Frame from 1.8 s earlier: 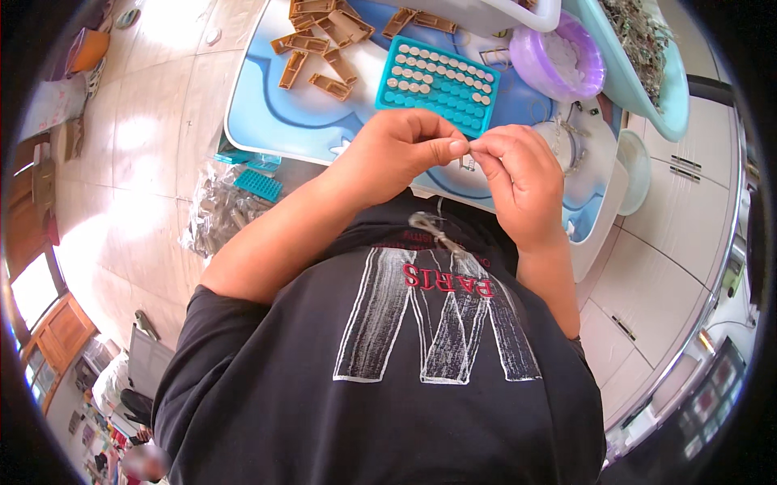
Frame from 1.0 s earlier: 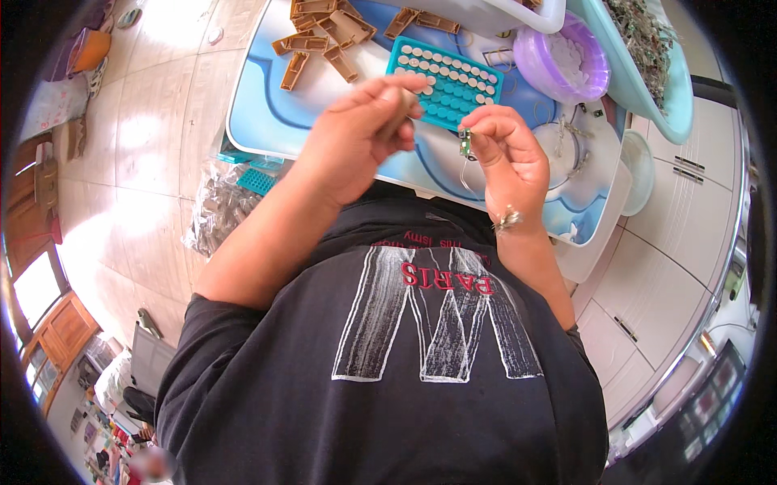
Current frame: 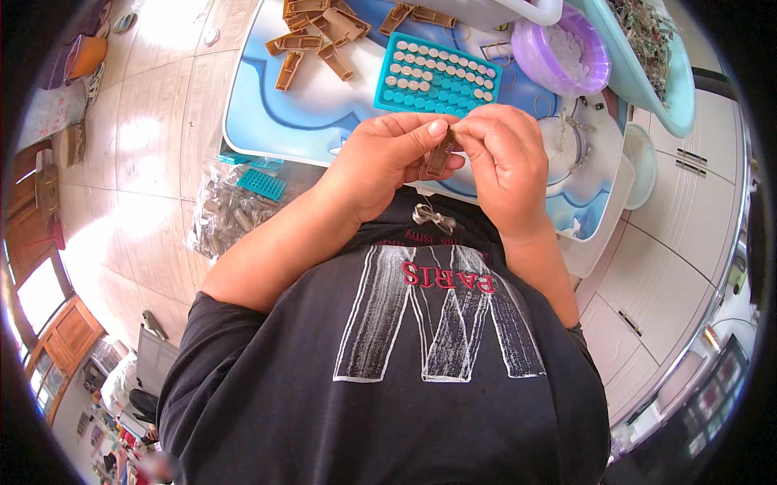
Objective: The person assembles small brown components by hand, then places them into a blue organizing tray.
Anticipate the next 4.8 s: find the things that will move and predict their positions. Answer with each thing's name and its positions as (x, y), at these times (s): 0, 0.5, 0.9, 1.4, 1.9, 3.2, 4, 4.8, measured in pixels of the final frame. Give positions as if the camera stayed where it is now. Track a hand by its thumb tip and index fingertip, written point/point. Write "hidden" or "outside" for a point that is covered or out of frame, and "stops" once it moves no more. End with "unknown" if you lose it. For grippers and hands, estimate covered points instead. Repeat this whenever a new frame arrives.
brown plastic housing shell: (441, 152) (435, 145) (433, 127) (430, 124) (424, 123) (399, 126) (401, 119) (403, 117)
LED wire bundle with circuit board: (431, 216) (441, 206) (425, 189) (420, 187) (414, 189) (411, 187) (410, 170) (411, 168)
left hand: (436, 116)/(457, 127) (435, 115)/(457, 124) (428, 102)/(438, 101) (419, 101)/(434, 99) (411, 97)/(429, 95) (387, 105)/(408, 101) (389, 101)/(411, 93) (393, 100)/(412, 95)
right hand: (458, 139)/(468, 130) (449, 149)/(463, 128) (431, 166)/(455, 156) (435, 157)/(434, 145) (433, 161)/(432, 138) (411, 161)/(408, 139) (418, 114)/(424, 105) (437, 97)/(445, 90)

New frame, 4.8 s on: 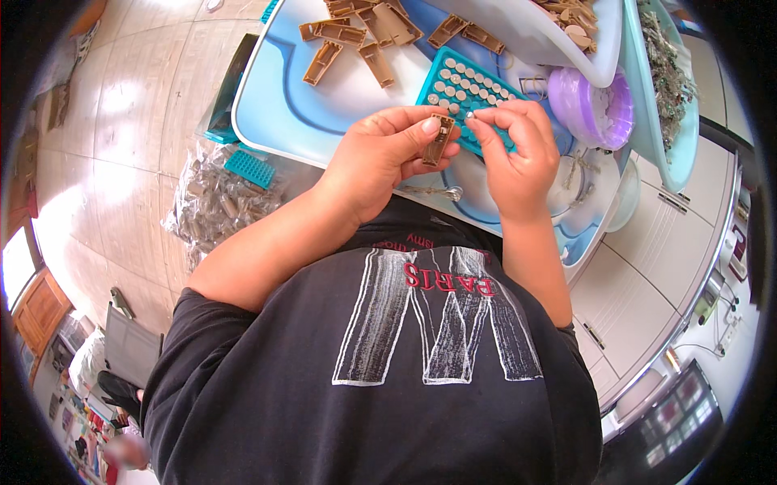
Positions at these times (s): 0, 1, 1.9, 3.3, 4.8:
brown plastic housing shell: (438, 139) (435, 139) (415, 138) (492, 166) (497, 176)
LED wire bundle with circuit board: (435, 190) (432, 193) (420, 204) (472, 223) (473, 229)
brown plastic cover: hidden hidden hidden (525, 179) (509, 175)
silver button battery: (470, 116) (441, 125) hidden hidden hidden
left hand: (431, 119)/(446, 114) (429, 116)/(447, 119) (418, 116)/(433, 121) (506, 140)/(513, 133) (507, 149)/(526, 144)
right hand: (472, 123)/(483, 119) (460, 122)/(472, 119) (444, 98)/(451, 88) (503, 201)/(560, 149) (498, 199)/(551, 130)

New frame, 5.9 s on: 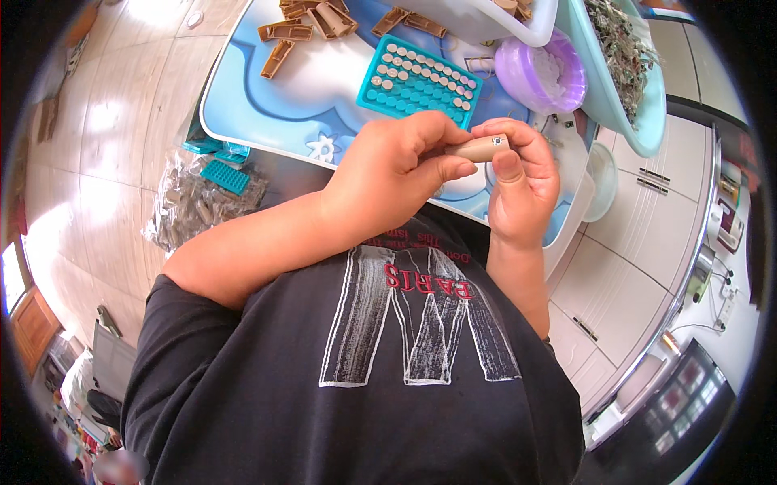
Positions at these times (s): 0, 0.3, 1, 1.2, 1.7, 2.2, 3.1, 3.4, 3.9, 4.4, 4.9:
brown plastic housing shell: (476, 152) (459, 144) (437, 149) (433, 155) (437, 157) (439, 146) (433, 130) (438, 125) (434, 127) (440, 140) (444, 145)
LED wire bundle with circuit board: hidden hidden (407, 194) (404, 183) (418, 190) (429, 202) (420, 198) (427, 184) (430, 182) (425, 191) (425, 200)
brown plastic cover: (481, 148) (464, 142) (440, 150) (435, 157) (439, 159) (443, 147) (436, 130) (440, 125) (436, 127) (444, 142) (448, 146)
small clear plastic tab: hidden hidden hidden (560, 57) (580, 75) (459, 137) (447, 112) (449, 103) (448, 110) (460, 129) (464, 133)
left hand: (463, 167)/(456, 150) (462, 153)/(460, 140) (443, 123)/(456, 124) (445, 127)/(455, 129) (446, 128)/(455, 131) (436, 120)/(465, 137) (424, 103)/(449, 115) (425, 98)/(451, 106) (424, 100)/(450, 110) (438, 114)/(464, 126) (442, 115)/(464, 128)
right hand: (500, 151)/(489, 128) (490, 136)/(478, 121) (544, 67)/(547, 63) (556, 65)/(557, 54) (579, 78)/(579, 76) (470, 146)/(475, 136) (445, 165)/(467, 163) (438, 166)/(450, 173) (451, 165)/(470, 149) (469, 139)/(476, 133) (470, 139)/(481, 138)

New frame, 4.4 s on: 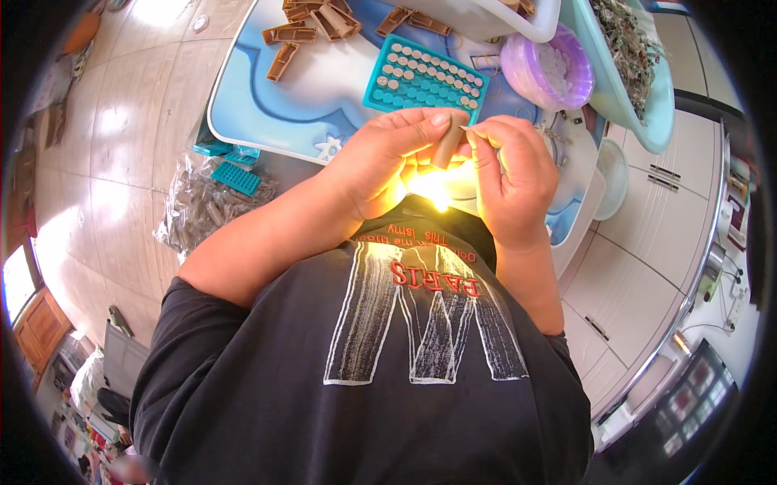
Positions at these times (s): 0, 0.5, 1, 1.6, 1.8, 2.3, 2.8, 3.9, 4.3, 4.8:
brown plastic housing shell: (447, 139) (451, 144) (441, 162) hidden hidden hidden hidden hidden hidden hidden
LED wire bundle with circuit board: (432, 190) (432, 199) (405, 207) hidden hidden hidden hidden hidden hidden hidden
brown plastic cover: (450, 141) (455, 145) (443, 164) hidden hidden hidden hidden hidden hidden hidden
brown plastic housing shell: (282, 62) (282, 62) (282, 62) (287, 54) (291, 47) (400, 98) (430, 143) (413, 132) (417, 139) (419, 144)
LED wire bundle with circuit board: hidden hidden hidden hidden hidden hidden (476, 219) (439, 197) (419, 199) (410, 197)
small clear plastic tab: (466, 127) (470, 132) (463, 159) hidden hidden hidden hidden hidden hidden hidden
left hand: (444, 113)/(471, 124) (448, 114)/(471, 126) (445, 124)/(455, 143) (298, 57)/(277, 57) (303, 47)/(292, 46) (402, 99)/(411, 93) (462, 164)/(470, 142) (444, 128)/(441, 135) (410, 96)/(449, 118) (413, 107)/(448, 115)
right hand: (475, 137)/(482, 131) (477, 138)/(487, 136) (461, 169)/(467, 136) (585, 242)/(575, 243) (569, 244)/(564, 240) (531, 148)/(531, 129) (456, 165)/(441, 171) (462, 142)/(471, 140) (440, 136)/(449, 132) (441, 129)/(451, 127)

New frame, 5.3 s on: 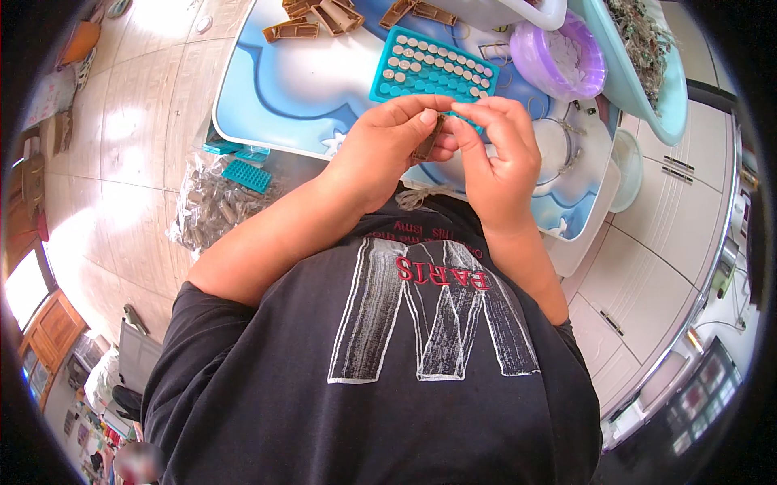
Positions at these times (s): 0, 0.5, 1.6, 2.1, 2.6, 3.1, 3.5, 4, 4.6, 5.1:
brown plastic housing shell: (427, 137) (424, 119) (414, 116) (416, 121) (385, 119) (379, 107) stops
LED wire bundle with circuit board: (419, 195) (414, 186) (407, 183) (406, 183) (392, 162) (379, 143) stops
silver button battery: hidden hidden hidden hidden (427, 67) (396, 84) (386, 96) stops
silver button battery: hidden hidden hidden hidden hidden hidden hidden hidden (412, 64) (385, 87)
left hand: (432, 110)/(451, 104) (418, 92)/(433, 87) (408, 90)/(425, 82) (407, 95)/(425, 86) (380, 100)/(402, 93) (370, 89)/(388, 82) stops
right hand: (451, 126)/(461, 119) (434, 151)/(451, 146) (416, 150)/(420, 130) (432, 138)/(434, 117) (428, 79)/(429, 68) (404, 89)/(414, 82) (404, 94)/(406, 84) (404, 91)/(412, 84) (421, 72)/(420, 58) (398, 91)/(405, 85)

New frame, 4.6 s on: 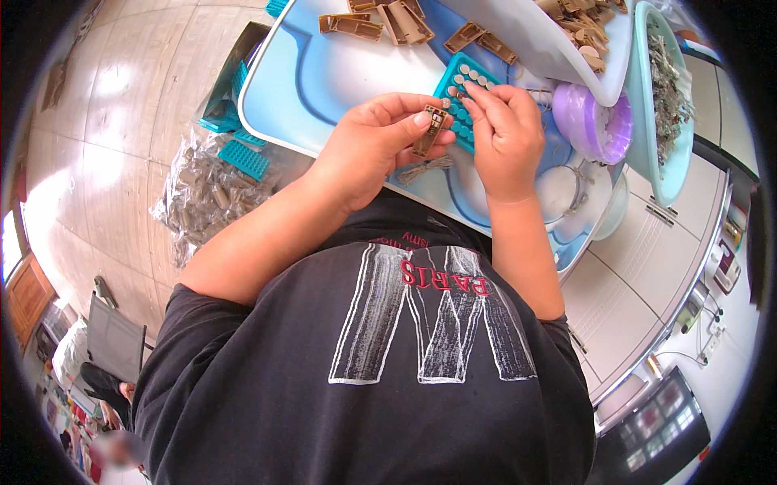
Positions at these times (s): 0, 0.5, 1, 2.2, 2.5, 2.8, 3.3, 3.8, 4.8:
brown plastic housing shell: (430, 131) (428, 131) (421, 135) (419, 129) (415, 127) (417, 126) (407, 121) (407, 131) (466, 171)
LED wire bundle with circuit board: (422, 169) (423, 170) (420, 168) (421, 174) (424, 174) (424, 171) (424, 166) (425, 174) (450, 208)
brown plastic housing shell: hidden hidden hidden (418, 35) (411, 51) (402, 51) (423, 59) (419, 78) (419, 78)
silver button battery: (435, 124) (434, 124) hidden hidden hidden hidden hidden hidden (471, 165)
silver button battery: (437, 118) (435, 120) hidden hidden hidden hidden hidden hidden (474, 159)
silver button battery: (465, 95) (440, 115) hidden hidden hidden hidden hidden hidden (476, 155)
left hand: (426, 113)/(441, 106) (424, 115)/(440, 108) (418, 109)/(436, 107) (421, 106)/(436, 109) (417, 104)/(434, 104) (420, 105)/(434, 108) (408, 101)/(418, 76) (407, 106)/(424, 95) (467, 137)/(487, 143)
right hand: (471, 104)/(475, 91) (451, 122)/(461, 119) (440, 126)/(447, 115) (440, 42)/(450, 35) (435, 57)/(441, 32) (416, 53)/(417, 42) (427, 66)/(426, 49) (533, 111)/(546, 89) (474, 208)/(522, 154)

